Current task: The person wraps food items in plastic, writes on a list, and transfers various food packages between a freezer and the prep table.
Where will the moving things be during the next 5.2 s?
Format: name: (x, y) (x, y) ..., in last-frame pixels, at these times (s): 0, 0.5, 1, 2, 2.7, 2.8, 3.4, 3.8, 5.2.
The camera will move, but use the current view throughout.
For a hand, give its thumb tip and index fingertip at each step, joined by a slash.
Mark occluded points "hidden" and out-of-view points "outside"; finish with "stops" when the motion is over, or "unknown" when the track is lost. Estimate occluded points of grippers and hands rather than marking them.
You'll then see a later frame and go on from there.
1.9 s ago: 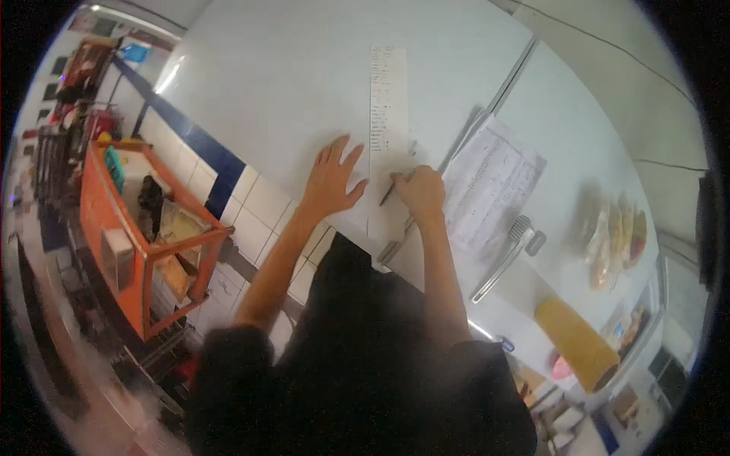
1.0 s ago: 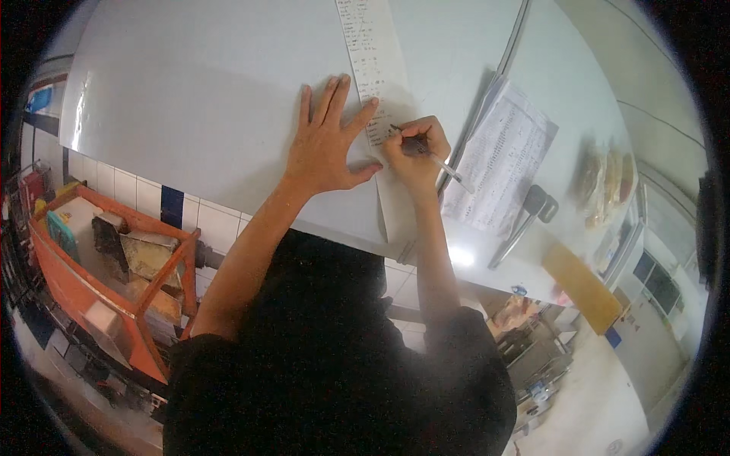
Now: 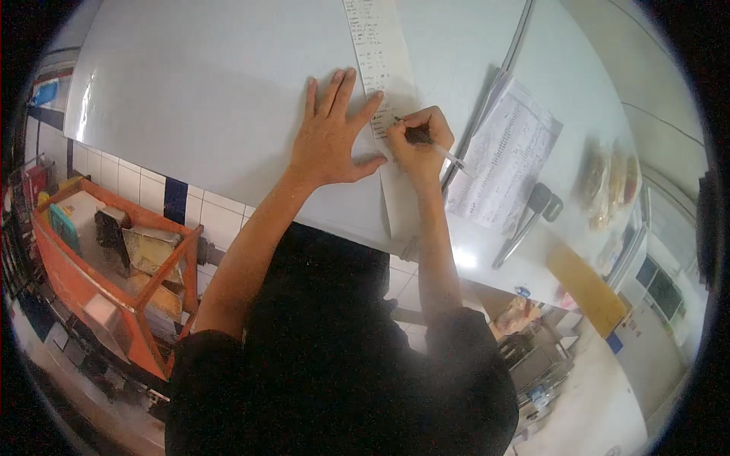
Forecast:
pen: (437, 148) (417, 162) hidden hidden hidden hidden (589, 284) (589, 282) hidden
translucent plastic food container: hidden hidden hidden (598, 247) (598, 247) (598, 247) (591, 244) (593, 245) (682, 348)
left hand: (379, 159)/(383, 96) (376, 154)/(381, 93) (447, 214)/(466, 190) (565, 322)/(568, 319) (581, 303)/(580, 299) (581, 300)/(581, 296) (588, 289)/(587, 284) (591, 279)/(590, 273) unknown
right hand: (401, 122)/(411, 124) (414, 169)/(432, 158) (437, 287)/(447, 274) (581, 298)/(582, 295) (604, 240)/(610, 236) (607, 239)/(612, 236) (594, 235)/(600, 225) (596, 240)/(596, 228) unknown

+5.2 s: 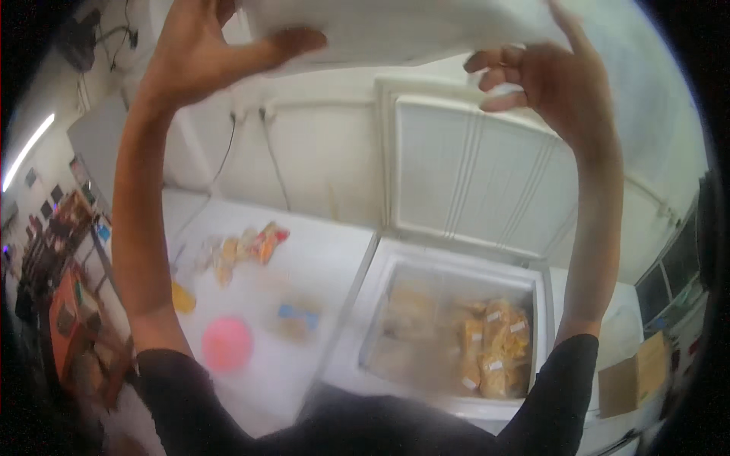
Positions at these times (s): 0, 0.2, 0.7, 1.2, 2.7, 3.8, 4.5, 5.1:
translucent plastic food container: (394, 28) (380, 264) (312, 382) (293, 374) (298, 381) (284, 376) stops
translucent container lid: hidden (375, 252) (310, 381) (291, 373) (296, 380) (278, 404) (278, 416) (287, 418)
translucent plastic liner sheet: hidden hidden hidden hidden hidden (280, 368) (286, 372) (258, 354)
left hand: (278, 43)/outside (319, 289)/(321, 278) (313, 414)/(313, 410) (292, 411)/(290, 404) (284, 383)/(266, 366) (246, 410)/(258, 400) (237, 423)/(262, 407) (251, 426)/(268, 416)
right hand: (542, 19)/(472, 41) (450, 213)/(429, 211) (331, 356)/(332, 359) (317, 340)/(317, 338) (322, 366)/(336, 355) (308, 393)/(312, 390) (342, 384)/(334, 384) (298, 363)/(292, 362)

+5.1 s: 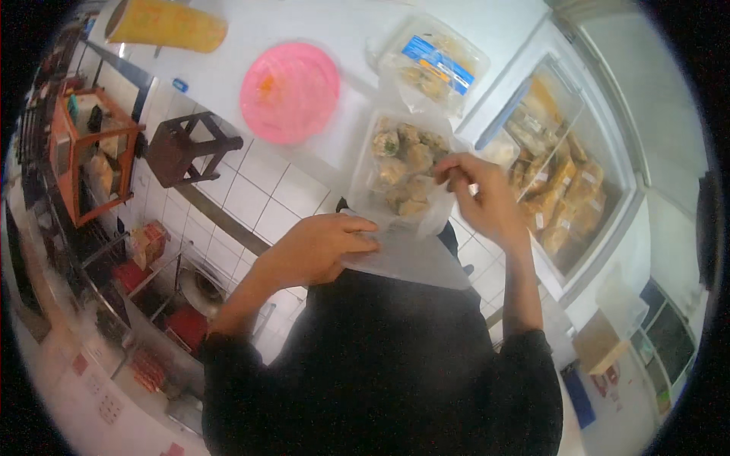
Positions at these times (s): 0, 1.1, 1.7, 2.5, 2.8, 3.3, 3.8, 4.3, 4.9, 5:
clear plastic bag: (298, 100) (338, 105) (372, 118) (407, 139) (424, 160) (461, 183) (453, 188) (470, 214) (465, 195) (466, 201)
translucent plastic liner sheet: (411, 162) (392, 130) (392, 130) (392, 130) (392, 130) (392, 130) (392, 130) (392, 130) (407, 161) (407, 163)
left hand: (341, 262)/(372, 247) (338, 139)/(330, 139) (360, 150)/(350, 157) (397, 196)/(398, 193) (425, 236)/(430, 229) (450, 268)/(465, 257) (385, 184)/(385, 174) (392, 206)/(395, 180) (393, 179)/(387, 155) (404, 186)/(400, 155)
right hand: (454, 174)/(442, 166) (355, 129)/(356, 141) (383, 139)/(379, 140) (412, 154)/(396, 150) (451, 133)/(406, 129) (507, 163)/(450, 127) (418, 186)/(428, 155) (433, 208)/(438, 204) (433, 171)/(443, 174) (435, 176)/(440, 179)

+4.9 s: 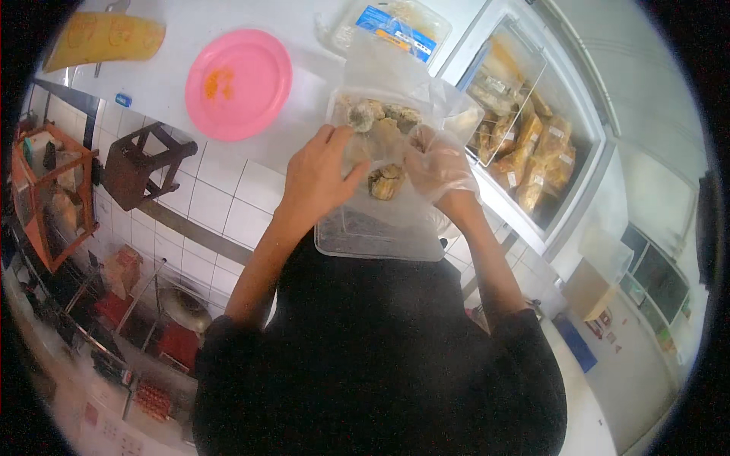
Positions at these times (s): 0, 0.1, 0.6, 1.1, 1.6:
clear plastic bag: (438, 165) (441, 172) (422, 154) (378, 115) (436, 152)
translucent plastic liner sheet: (386, 142) (390, 146) (391, 139) (379, 138) (374, 123)
left hand: (361, 160)/(351, 136) (373, 165)/(365, 134) (336, 163)/(339, 151) (312, 154)/(315, 153) (285, 144)/(285, 137)
right hand: (403, 146)/(413, 147) (407, 151)/(411, 153) (391, 138)/(388, 127) (343, 112)/(337, 102) (402, 152)/(403, 122)

